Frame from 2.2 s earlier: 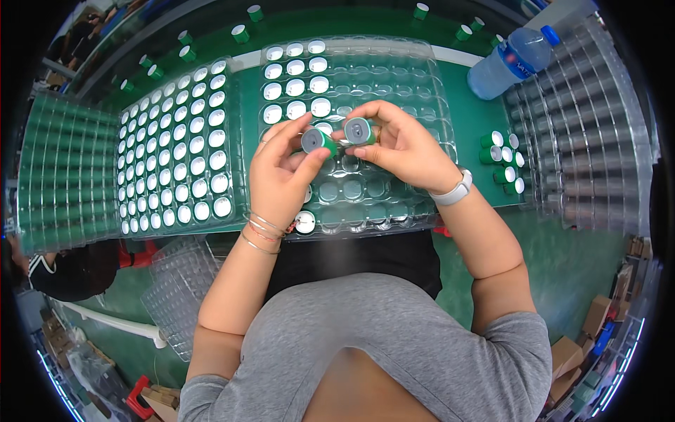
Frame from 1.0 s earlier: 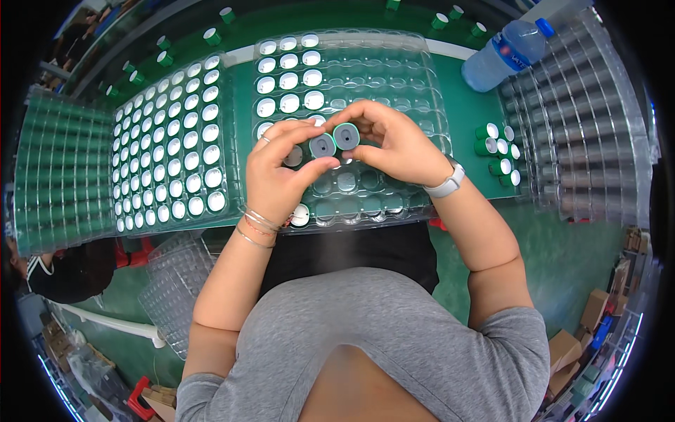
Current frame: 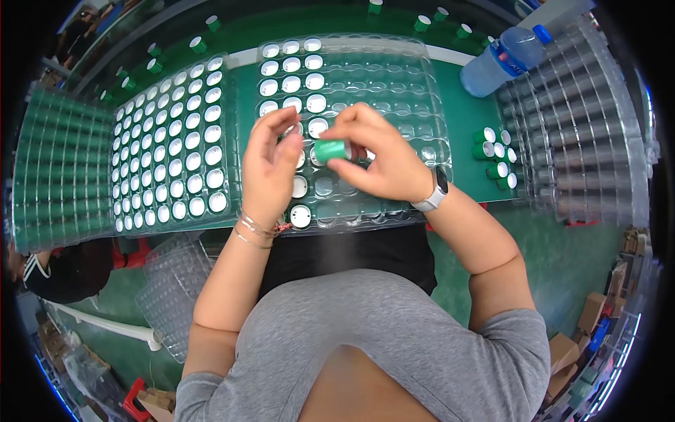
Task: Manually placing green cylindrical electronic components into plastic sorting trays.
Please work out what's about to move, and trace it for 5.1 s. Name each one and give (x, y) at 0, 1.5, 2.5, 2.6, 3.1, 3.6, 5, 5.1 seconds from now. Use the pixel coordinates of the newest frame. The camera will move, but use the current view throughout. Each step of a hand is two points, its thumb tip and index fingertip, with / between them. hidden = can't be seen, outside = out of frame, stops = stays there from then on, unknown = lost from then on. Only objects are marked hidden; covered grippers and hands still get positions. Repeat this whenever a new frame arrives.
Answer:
green cylindrical component: (332, 151) hidden (323, 184) stops
green cylindrical component: (422, 23) hidden (305, 127) (304, 128) (314, 131) (323, 135) (317, 133) (315, 133)
green cylindrical component: (376, 5) (341, 5) (349, 120) (349, 118) (348, 121) (353, 127) (342, 126) (340, 127)
left hand: (304, 136)/(301, 114) (346, 178)/(348, 148) (306, 148)/(298, 117) (305, 148)/(296, 117) (309, 152)/(304, 118) (316, 151)/(311, 125) (320, 150)/(313, 113) (323, 151)/(312, 114)
right hand: (333, 174)/(321, 143) (334, 15)/(335, 3) (343, 141)/(325, 110) (344, 142)/(327, 113) (343, 144)/(332, 111) (343, 128)/(337, 117) (342, 141)/(326, 111) (343, 142)/(325, 113)

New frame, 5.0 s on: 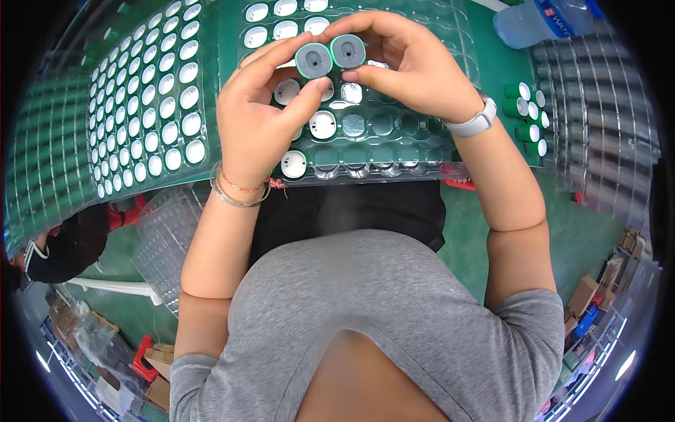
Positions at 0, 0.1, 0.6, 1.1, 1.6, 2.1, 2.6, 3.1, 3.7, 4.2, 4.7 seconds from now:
green cylindrical component: (313, 60) (310, 60) (314, 62) (310, 60) (276, 44) (298, 56) (359, 155) (357, 161) stops
green cylindrical component: (347, 51) (345, 52) (347, 53) (342, 50) (344, 132) (323, 163) stops
left hand: (318, 82)/(309, 36) (322, 84)/(308, 38) (326, 84)/(313, 38) (322, 83)/(307, 41) (268, 53)/(255, 29) (290, 69)/(275, 37) (299, 73)/(292, 42) (314, 93)/(313, 66) (337, 113)/(342, 88) (339, 112)/(340, 90) (327, 97)/(303, 49)
right hand: (348, 72)/(326, 33) (349, 73)/(324, 35) (357, 68)/(324, 35) (349, 73)/(321, 35) (348, 162)/(331, 124) (322, 104)/(334, 65) (363, 175)/(353, 148) (341, 131)/(357, 108) outside outside outside

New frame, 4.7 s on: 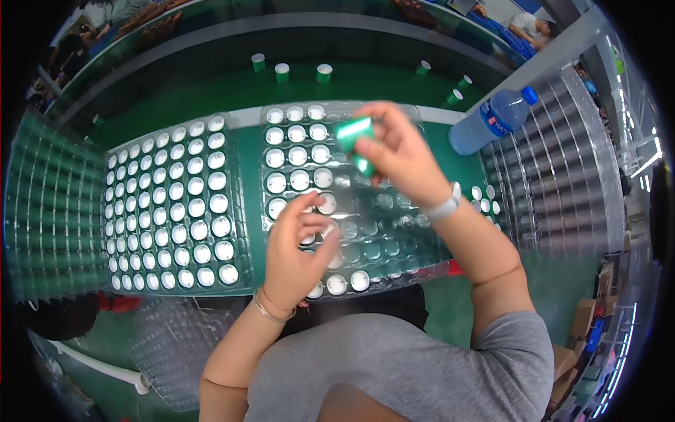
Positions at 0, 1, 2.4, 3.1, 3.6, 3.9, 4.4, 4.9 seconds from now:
green cylindrical component: (364, 164) (337, 219) (342, 218) (332, 215) (337, 215) (319, 210) (328, 220) (337, 223)
green cylindrical component: (354, 132) (355, 201) (349, 202) (350, 196) (353, 201) (358, 200) (344, 206) (348, 209)
left hand: (337, 236)/(318, 198) (326, 228)/(319, 196) (329, 230)/(327, 202) (322, 229)/(307, 190) (322, 229)/(315, 196) (302, 217)/(300, 181) (328, 230)/(303, 180) (328, 235)/(328, 192)
right hand: (355, 140)/(352, 112) (353, 219)/(350, 191) (347, 188)/(355, 194) (351, 215)/(343, 186) (353, 218)/(336, 190) (349, 217)/(342, 191) (350, 223)/(338, 189) (351, 229)/(340, 198)

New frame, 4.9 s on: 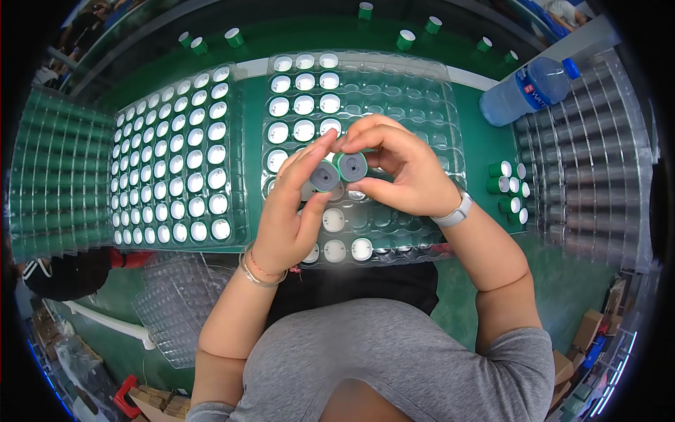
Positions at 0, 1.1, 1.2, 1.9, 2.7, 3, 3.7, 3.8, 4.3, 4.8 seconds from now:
green cylindrical component: (324, 176) (309, 180) (320, 183) (318, 165) (329, 169) (334, 165) (353, 167) (349, 168) (337, 171) (337, 182)
green cylindrical component: (352, 166) (351, 171) (352, 171) (346, 155) (365, 96) hidden hidden hidden hidden hidden
green cylindrical component: (433, 24) (433, 24) (433, 24) (433, 24) (433, 24) (433, 24) (433, 24) (433, 24) (433, 24) (342, 15)
left hand: (328, 193)/(326, 143) (329, 198)/(315, 148) (333, 197)/(314, 146) (332, 182)/(314, 131) (342, 184)/(337, 152) (351, 183)/(346, 150) (364, 186)/(361, 155) (361, 188)/(358, 156) (350, 186)/(348, 155) (348, 200)/(343, 164)
right hand: (354, 189)/(342, 151) (354, 189)/(344, 158) (354, 187)/(346, 157) (352, 172)/(342, 142) (356, 108)/(358, 78) unknown

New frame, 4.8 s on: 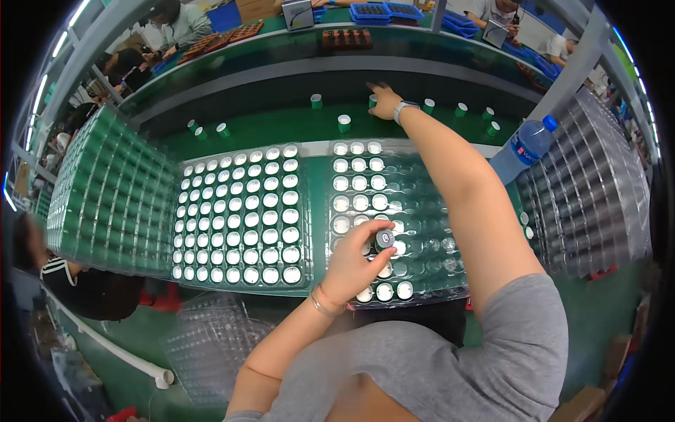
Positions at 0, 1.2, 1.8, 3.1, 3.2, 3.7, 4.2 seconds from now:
green cylindrical component: (384, 238) (377, 224) (375, 225) (371, 220) (370, 216) (379, 224) (402, 241)
green cylindrical component: (373, 101) (397, 217) (391, 223) (407, 205) (406, 219) (402, 264) (402, 264)
left hand: (392, 252)/(388, 225) (372, 239)/(364, 210) (366, 224)/(363, 214) (372, 231)/(364, 205) (369, 228)/(357, 202) (375, 239)/(367, 211) (383, 238)/(376, 211)
right hand: (371, 106)/(366, 85) (395, 233)/(392, 208) (390, 217)/(391, 217) (405, 221)/(392, 196) (406, 230)/(394, 206) (394, 265)/(396, 229) (397, 253)/(399, 228)

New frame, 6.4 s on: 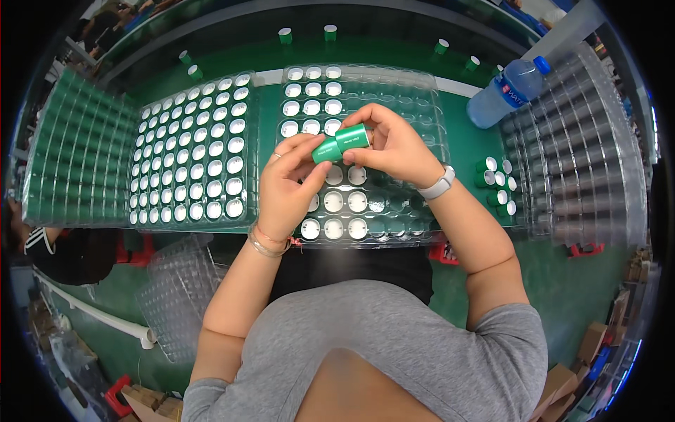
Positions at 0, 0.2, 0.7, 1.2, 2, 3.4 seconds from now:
green cylindrical component: (326, 151) (326, 150) (333, 157) (320, 147) (317, 152) (356, 130)
green cylindrical component: (352, 137) (352, 137) (352, 149) (370, 119) (358, 152) (357, 152)
left hand: (326, 167)/(322, 137) (326, 168)/(321, 137) (322, 157)/(324, 149) (321, 160)/(314, 138) (321, 170)/(314, 139) (365, 219)/(369, 175)
right hand: (348, 156)/(346, 128) (347, 154)/(344, 127) (342, 138)/(353, 147) (359, 126)/(366, 120) (350, 166)/(348, 139) (404, 56)/(424, 29)

